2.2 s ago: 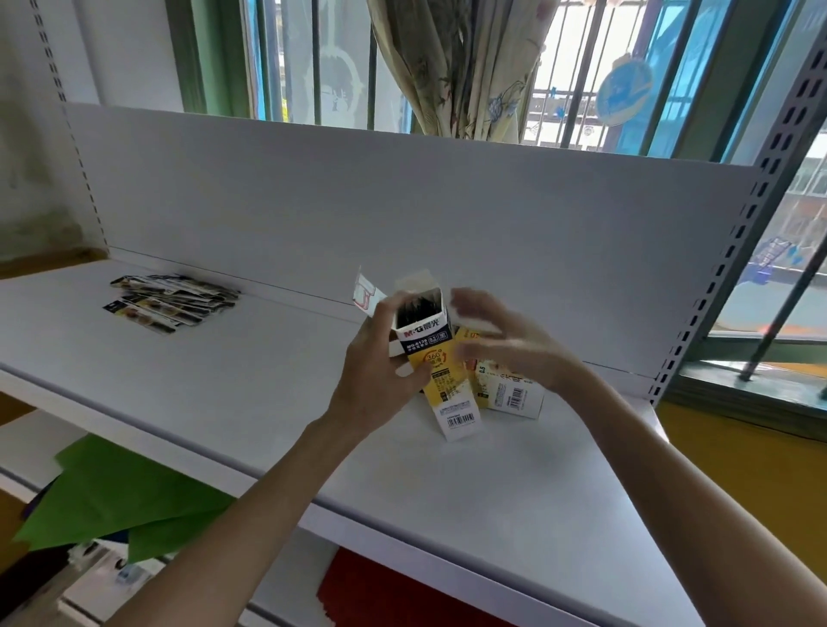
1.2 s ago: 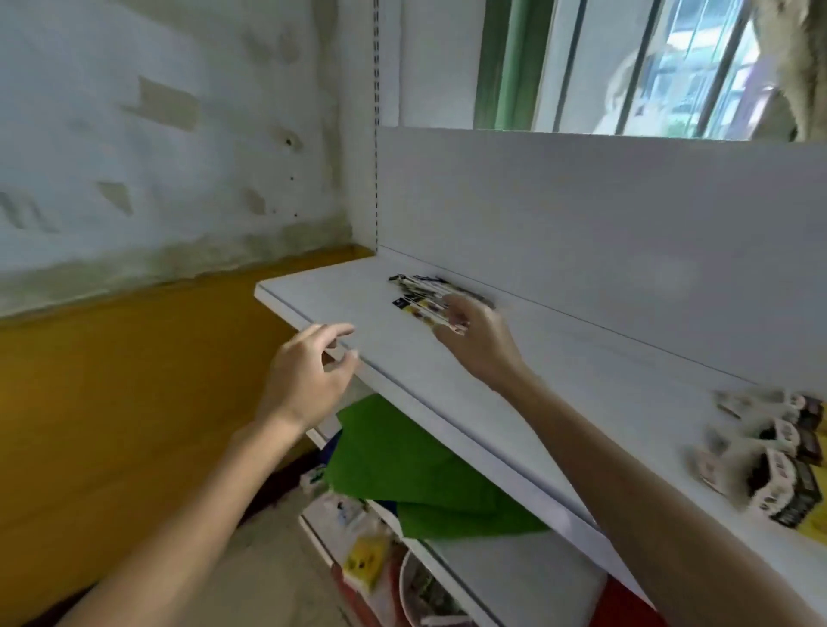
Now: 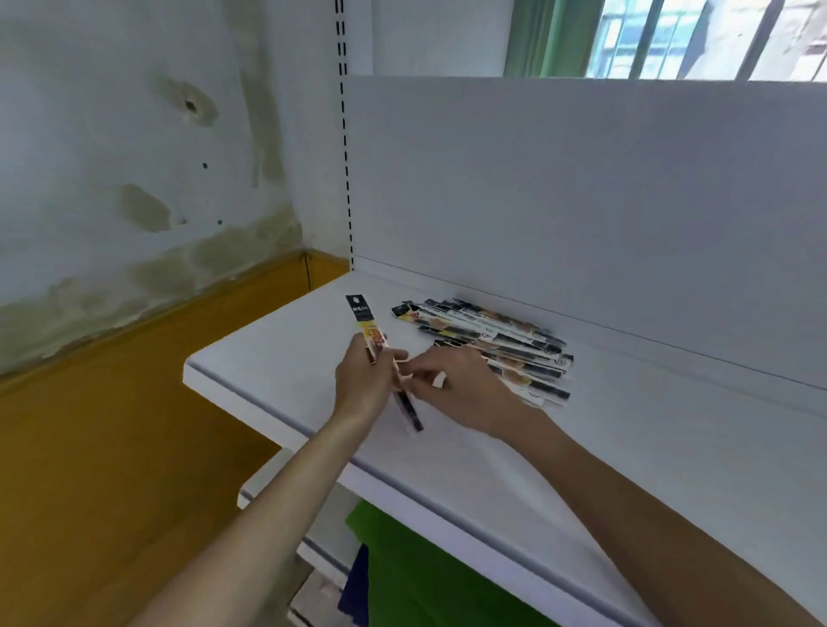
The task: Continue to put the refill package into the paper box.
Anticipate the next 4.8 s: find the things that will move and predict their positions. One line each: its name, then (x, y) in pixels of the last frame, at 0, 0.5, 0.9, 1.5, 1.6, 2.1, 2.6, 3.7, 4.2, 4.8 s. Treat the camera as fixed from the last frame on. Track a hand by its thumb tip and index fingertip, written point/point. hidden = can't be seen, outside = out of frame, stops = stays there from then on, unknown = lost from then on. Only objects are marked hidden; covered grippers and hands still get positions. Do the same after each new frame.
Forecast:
bunch of pen refill packages: (382, 361) (394, 363) (362, 347) (388, 348) (399, 355) (653, 488) hidden outside outside outside
left hand: (385, 342)/(389, 342) (402, 336)/(403, 341) (364, 320)/(376, 321) (396, 313)/(398, 323) (407, 331)/(416, 333) (665, 494)/(674, 522) unknown
right hand: (408, 381)/(400, 380) (451, 348)/(453, 360) (465, 359)/(465, 362) (392, 354)/(376, 363) (419, 357)/(392, 354) (652, 415)/(646, 426) unknown

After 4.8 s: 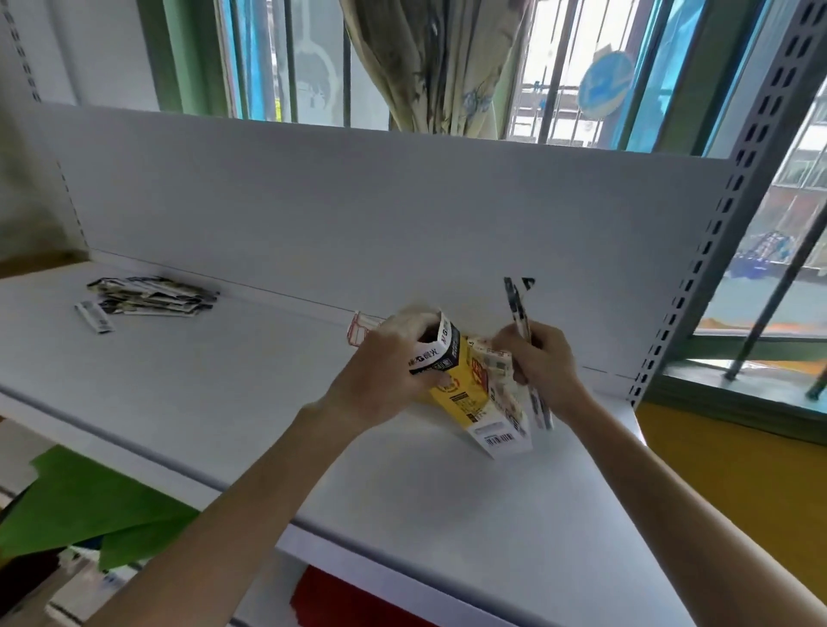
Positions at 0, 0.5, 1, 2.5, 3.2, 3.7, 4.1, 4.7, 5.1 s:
yellow and white paper box: (468, 388) (485, 378) (487, 383) (491, 389) (430, 398) stops
bunch of pen refill packages: (529, 352) (527, 192) (467, 274) (469, 321) hidden hidden hidden hidden hidden
left hand: (449, 379)/(446, 324) (472, 383)/(461, 357) (475, 365)/(472, 340) (466, 373)/(463, 342) (339, 393)/(335, 390) outside outside outside (6, 263)/(12, 265)
right hand: (495, 333)/(495, 347) (503, 173)/(492, 197) (439, 284)/(457, 254) (482, 311)/(466, 340) (424, 405)/(430, 384) (84, 311)/(100, 265) outside/(20, 320) (38, 291)/(59, 306) (46, 305)/(28, 293)

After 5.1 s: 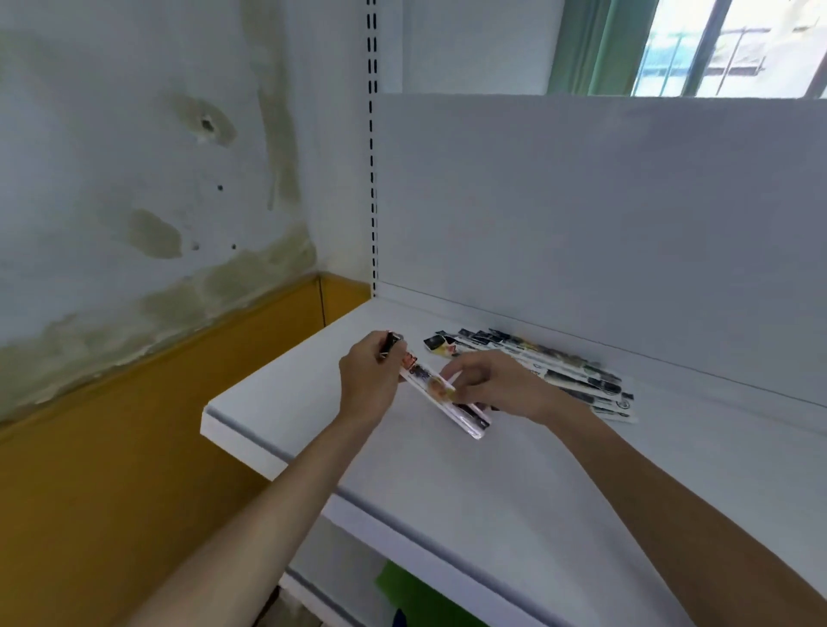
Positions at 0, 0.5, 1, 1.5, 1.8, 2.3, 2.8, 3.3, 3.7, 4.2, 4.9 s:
bunch of pen refill packages: (437, 388) (428, 365) (411, 367) (396, 348) (385, 333) (397, 343) (394, 337) (472, 331) (706, 402) hidden hidden
left hand: (398, 336)/(402, 338) (400, 333)/(393, 333) (409, 323)/(414, 327) (403, 307)/(406, 310) (387, 300)/(392, 299) (402, 299)/(413, 307) (397, 282)/(405, 296) (480, 300)/(487, 293) (735, 400)/(747, 393) unknown
right hand: (452, 400)/(443, 387) (481, 355)/(480, 348) (409, 352)/(417, 358) (499, 350)/(492, 349) (484, 355)/(487, 343) (478, 269)/(476, 260) (463, 302)/(467, 287) (453, 371)/(477, 338) (701, 475)/(729, 466) unknown

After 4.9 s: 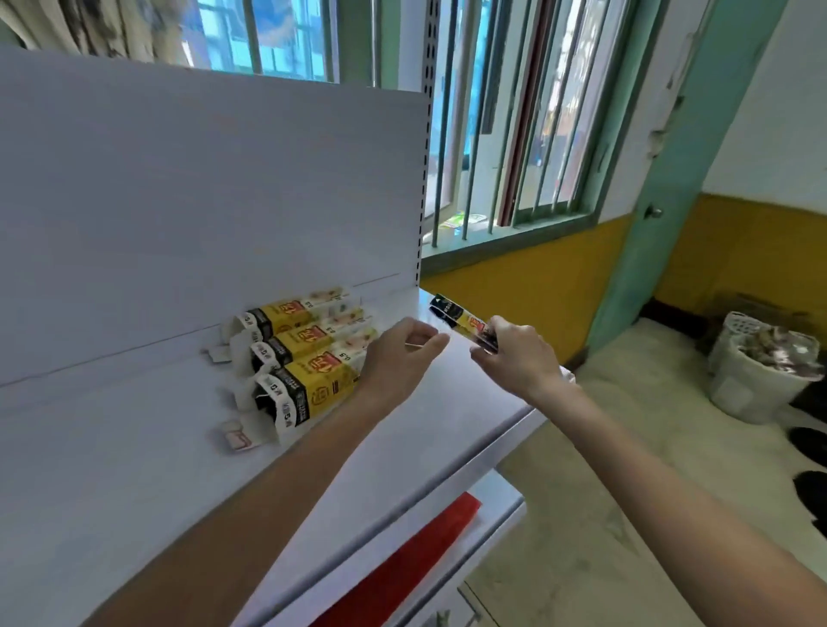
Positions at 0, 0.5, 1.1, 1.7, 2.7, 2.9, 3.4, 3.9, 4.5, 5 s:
yellow and white paper box: (319, 380) (319, 380) (319, 372) (351, 325) (407, 301) (403, 304) (394, 308) (391, 307) (404, 303) (405, 296)
bunch of pen refill packages: (469, 324) (332, 303) (313, 319) (342, 282) (394, 194) (385, 197) (357, 228) (359, 224) (365, 246) hidden
left hand: (442, 325)/(438, 326) (280, 364)/(249, 355) (292, 397)/(257, 378) (334, 311)/(311, 310) (417, 277)/(405, 272) (405, 275)/(400, 271) (386, 289)/(378, 274) (369, 285)/(361, 260) (385, 263)/(370, 253) (378, 270)/(373, 244)
right hand: (471, 338)/(485, 332) (346, 318)/(356, 313) (334, 331)/(325, 308) (341, 290)/(351, 308) (382, 208)/(418, 227) (370, 227)/(402, 242) (357, 239)/(343, 226) (361, 217)/(351, 206) (384, 226)/(364, 254) (402, 204)/(372, 241)

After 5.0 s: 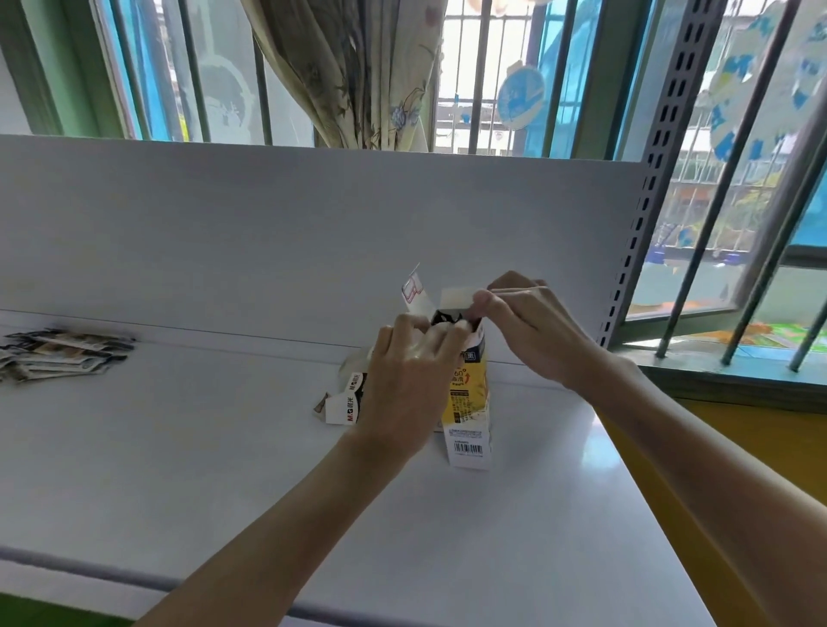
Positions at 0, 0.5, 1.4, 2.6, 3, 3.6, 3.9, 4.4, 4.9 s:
yellow and white paper box: (467, 394) (448, 389) (411, 433) stops
bunch of pen refill packages: hidden hidden hidden outside outside outside outside outside (19, 364)
left hand: (451, 353)/(449, 323) (422, 351)/(413, 339) outside outside outside outside outside outside (1, 370)/(19, 397)
right hand: (479, 287)/(458, 320) (457, 329)/(466, 284) (68, 404)/(75, 354) outside outside outside/(1, 366) outside outside (0, 357)/(9, 376)

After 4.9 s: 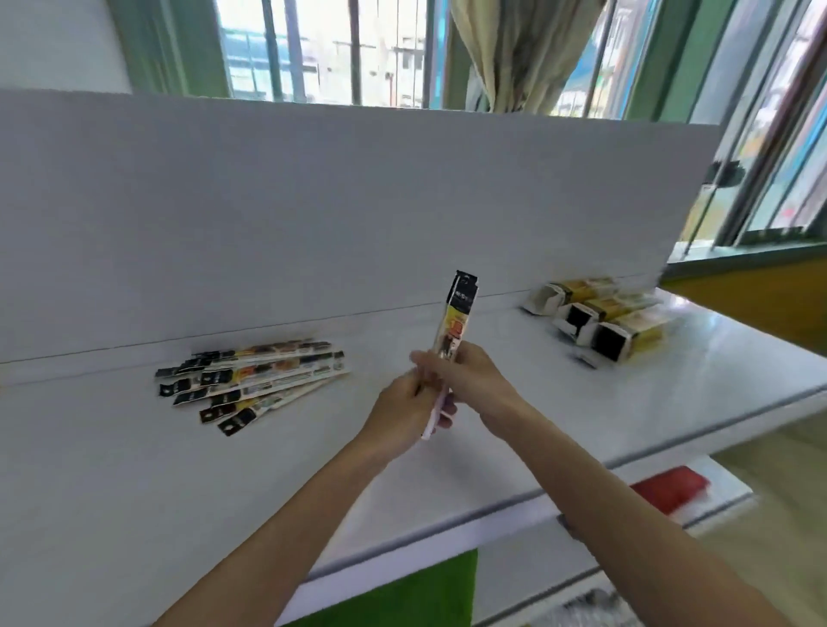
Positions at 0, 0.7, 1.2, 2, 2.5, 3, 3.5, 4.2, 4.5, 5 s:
yellow and white paper box: (633, 334) (633, 334) (633, 334) (627, 342) (669, 314) (679, 305) (688, 305) (703, 302) (697, 302) (697, 306)
bunch of pen refill packages: (447, 353) outside (753, 292) (645, 313) (711, 267) (729, 269) (788, 199) (802, 166) (802, 168) (780, 183)
left hand: (440, 362)/(454, 384) (806, 417)/(821, 424) (697, 289)/(698, 290) (660, 348)/(627, 331) (725, 274)/(696, 256) (735, 275)/(698, 236) (733, 268)/(726, 230) (751, 267)/(758, 233) (747, 265)/(746, 239) (751, 270)/(748, 245)
right hand: (413, 354)/(425, 370) outside (729, 286)/(729, 285) (667, 344)/(653, 326) (702, 306)/(720, 282) (726, 302)/(729, 278) (786, 179)/(775, 194) (774, 163)/(789, 183) (775, 170)/(779, 192) (750, 199)/(762, 202)

